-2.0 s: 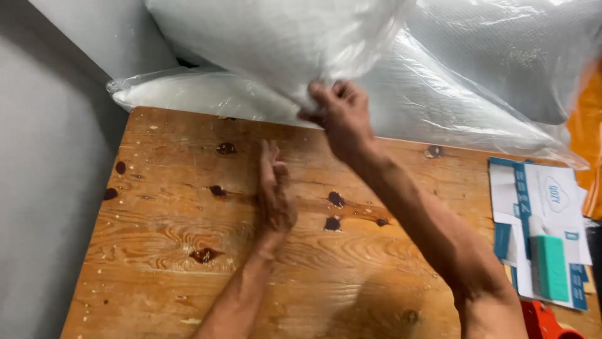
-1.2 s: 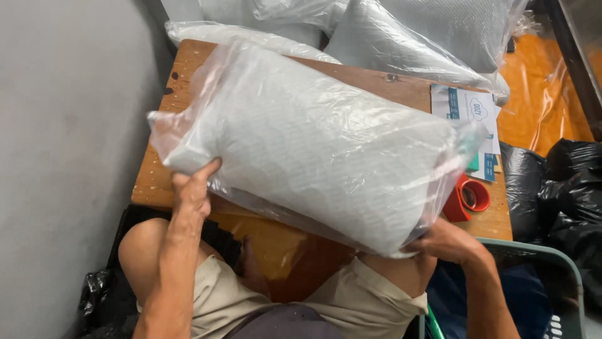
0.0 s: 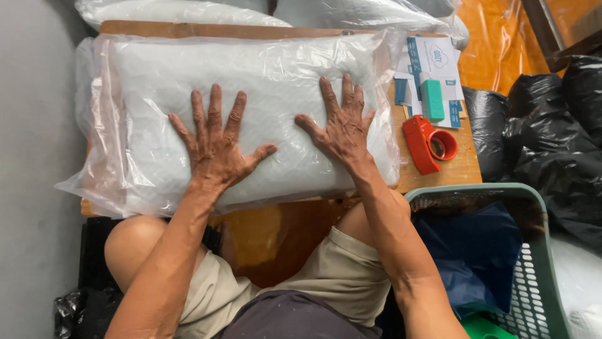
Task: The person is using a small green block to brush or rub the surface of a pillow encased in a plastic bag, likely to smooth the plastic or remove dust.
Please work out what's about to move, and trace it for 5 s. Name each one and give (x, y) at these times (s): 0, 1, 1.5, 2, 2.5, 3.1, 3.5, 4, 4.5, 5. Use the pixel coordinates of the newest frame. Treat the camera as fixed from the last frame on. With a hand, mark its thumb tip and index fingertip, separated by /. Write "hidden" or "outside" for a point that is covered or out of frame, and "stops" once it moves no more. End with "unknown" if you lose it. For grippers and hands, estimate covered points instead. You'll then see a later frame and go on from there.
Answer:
white pillow in clear plastic bag: (246, 118) (263, 117) (259, 113) (257, 111) (259, 116) (262, 110) (258, 109) (257, 111) (252, 114) (259, 116)
green block brush: (433, 100) (433, 100) (433, 100) (433, 100) (433, 100) (433, 100) (433, 100) (437, 85) (243, 28) (413, 27)
red tape dispenser: (428, 144) (428, 144) (428, 144) (428, 144) (428, 144) (417, 135) (433, 140) (448, 157) stops
left hand: (275, 149)/(242, 93) (158, 92)/(148, 101) (144, 81)/(56, 45) (258, 83)/(228, 44) (271, 95)/(263, 38) (294, 124)/(276, 65) (292, 122)/(275, 63) (293, 125)/(270, 64) (291, 125)/(267, 69) (293, 127)/(263, 67)
right hand: (298, 117)/(324, 76) (348, 81)/(381, 70) (314, 102)/(336, 63) (295, 85)/(317, 48) (296, 88)/(316, 56) (412, 130)/(436, 121) (430, 149)/(453, 137) (434, 96)/(456, 83) (247, 27)/(257, 35) (413, 38)/(423, 27)

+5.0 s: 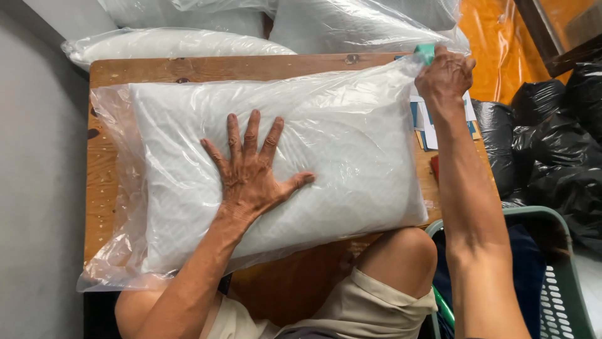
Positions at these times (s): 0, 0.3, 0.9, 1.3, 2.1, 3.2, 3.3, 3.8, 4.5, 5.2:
white pillow in clear plastic bag: (277, 169) (273, 170) (273, 170) (266, 168) (271, 172) (262, 187) (256, 191) (255, 193) (271, 201) (295, 171)
green block brush: (425, 55) (281, 96) (422, 72) (372, 105) (384, 74) (419, 181) (400, 212) (301, 181) (425, 165) (444, 189)
left hand: (314, 178)/(280, 119) (311, 178)/(283, 121) (313, 178)/(279, 117) (315, 194)/(279, 118) (315, 195)/(279, 121) (311, 197)/(273, 127) (302, 192)/(272, 130) (277, 193)/(266, 136) (290, 195)/(271, 139) (302, 177)/(282, 127)
right hand: (427, 67)/(438, 55) (287, 111)/(279, 90) (413, 83)/(429, 68) (367, 119)/(377, 97) (383, 73)/(387, 77) (427, 185)/(436, 155) (411, 217)/(420, 182) (298, 190)/(300, 171) (417, 167)/(443, 155) (431, 193)/(456, 178)

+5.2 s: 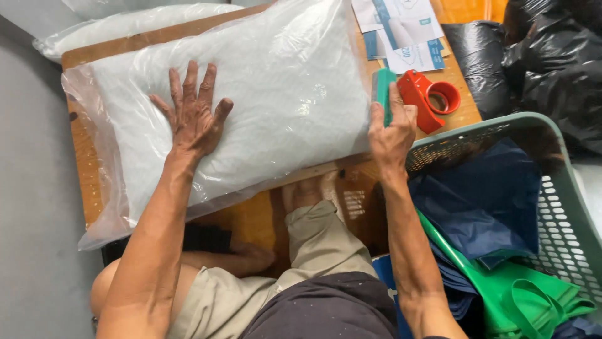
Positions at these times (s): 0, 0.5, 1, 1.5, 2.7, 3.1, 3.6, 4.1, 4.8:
white pillow in clear plastic bag: (230, 104) (238, 100) (239, 95) (236, 94) (229, 91) (228, 94) (233, 93) (230, 84) (223, 86)
green block brush: (383, 94) (343, 125) (357, 184) (350, 175) (361, 110) (372, 109) (373, 120) (375, 76) (359, 60)
left hand: (230, 102)/(212, 65) (241, 98)/(219, 64) (237, 101)/(215, 61) (238, 98)/(215, 60) (239, 103)/(217, 62) (236, 90)/(216, 55) (235, 89)/(219, 55) (238, 96)/(215, 53) (320, 30)/(297, 2)
right hand: (376, 105)/(396, 83) (335, 144)/(345, 115) (360, 189)/(352, 171) (362, 163)/(355, 154) (356, 121)/(374, 92) (357, 119)/(397, 98) (361, 127)/(387, 114) (372, 86)/(386, 68) (366, 63)/(361, 63)

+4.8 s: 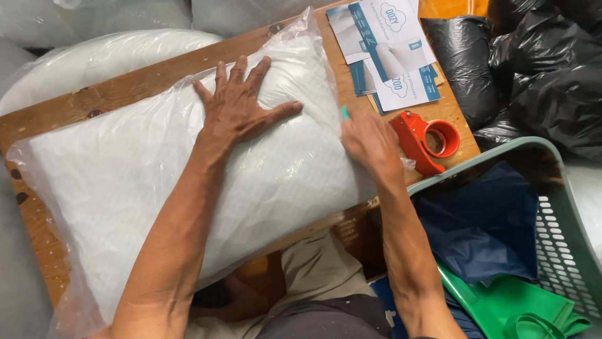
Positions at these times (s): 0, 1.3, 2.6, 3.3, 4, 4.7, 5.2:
white pillow in clear plastic bag: (193, 179) (205, 178) (204, 169) (204, 171) (208, 175) (213, 176) (209, 181)
green block brush: (345, 114) (104, 187) (73, 260) (184, 223) (266, 230) (43, 336) (236, 256)
left hand: (300, 105)/(268, 59) (138, 199)/(70, 188) (80, 267)/(49, 255) (211, 235)/(170, 223) (271, 231)/(257, 243) (63, 334)/outside (248, 261)/(216, 263)
right hand: (354, 121)/(348, 112) (244, 114)/(236, 96) (253, 117)/(239, 99) (253, 114)/(239, 95) (253, 114)/(241, 96) (254, 114)/(243, 96) (250, 116)/(237, 99)

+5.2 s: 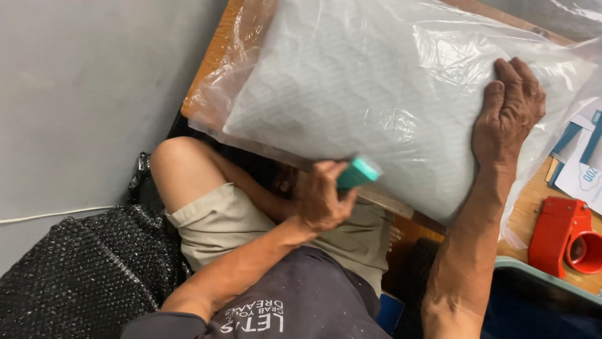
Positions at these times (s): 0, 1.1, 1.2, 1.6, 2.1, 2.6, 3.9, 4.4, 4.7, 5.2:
white pillow in clear plastic bag: (390, 104) (398, 105) (400, 102) (404, 97) (402, 95) (402, 104) (400, 106) (389, 95) (387, 96) (383, 100)
green block brush: (357, 173) outside outside outside outside outside outside (199, 43) outside (216, 142)
left hand: (358, 185)/(343, 164) (359, 23)/outside (334, 12)/outside outside (406, 13)/outside outside outside (195, 55)/(204, 29) (291, 2)/outside (206, 151)/(226, 132)
right hand: (497, 84)/(497, 61) (500, 91)/(511, 69) (482, 91)/(504, 66) (498, 95)/(502, 66) (490, 100)/(501, 71) (489, 99)/(503, 70) (489, 100)/(502, 73) (488, 101)/(500, 74) (490, 102)/(501, 74) (487, 102)/(497, 76)

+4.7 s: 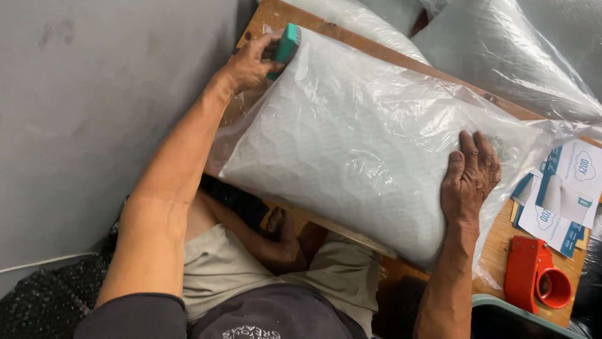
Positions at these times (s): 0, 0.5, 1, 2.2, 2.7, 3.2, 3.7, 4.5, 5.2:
white pillow in clear plastic bag: (372, 146) (368, 149) (364, 156) (376, 148) (382, 152) (371, 151) (444, 68) (416, 100) (432, 130)
green block brush: (284, 50) (214, 186) (269, 207) hidden (534, 205) (539, 130) outside (541, 166) (293, 109)
left hand: (288, 66)/(292, 37) (204, 196)/(224, 177) (265, 228)/(270, 182) (234, 139)/(232, 140) (242, 119)/(233, 102) (310, 39)/(274, 41) unknown
right hand: (458, 154)/(465, 132) (456, 154)/(461, 133) (395, 200)/(440, 150) (399, 274)/(390, 263) (537, 209)/(529, 206) (557, 123)/(543, 132) outside (522, 172)/(548, 184) (287, 133)/(322, 117)

